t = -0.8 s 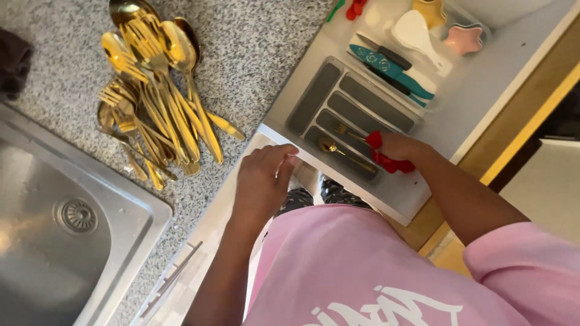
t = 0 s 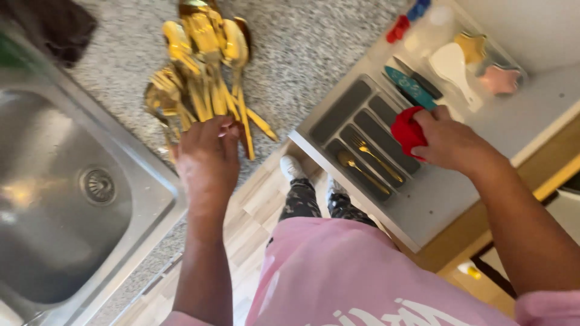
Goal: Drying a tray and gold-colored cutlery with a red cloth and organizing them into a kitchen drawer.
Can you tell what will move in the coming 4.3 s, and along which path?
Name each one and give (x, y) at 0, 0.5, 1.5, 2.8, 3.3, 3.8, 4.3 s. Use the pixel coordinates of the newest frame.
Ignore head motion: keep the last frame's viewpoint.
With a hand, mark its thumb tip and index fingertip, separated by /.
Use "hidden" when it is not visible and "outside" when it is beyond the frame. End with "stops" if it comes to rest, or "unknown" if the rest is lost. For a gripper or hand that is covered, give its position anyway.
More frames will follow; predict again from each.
red cloth: (409, 130) (332, 73) (301, 71) (402, 55) (381, 84) (389, 86) (386, 104)
large gold spoon: (240, 90) (240, 90) (299, 75) (349, 102) (390, 77) (422, 60) (418, 48)
left hand: (237, 129)/(231, 123) (254, 98)/(236, 88) (288, 104)/(286, 104) (319, 135)/(320, 143) (357, 124)/(362, 133) (374, 105)/(369, 82) (342, 69)/(361, 73)
right hand: (413, 150)/(419, 122) (369, 51)/(332, 41) (302, 73)/(309, 49) (382, 56)/(395, 30) (372, 74)/(380, 64) (386, 83)/(395, 70) (377, 111)/(389, 89)

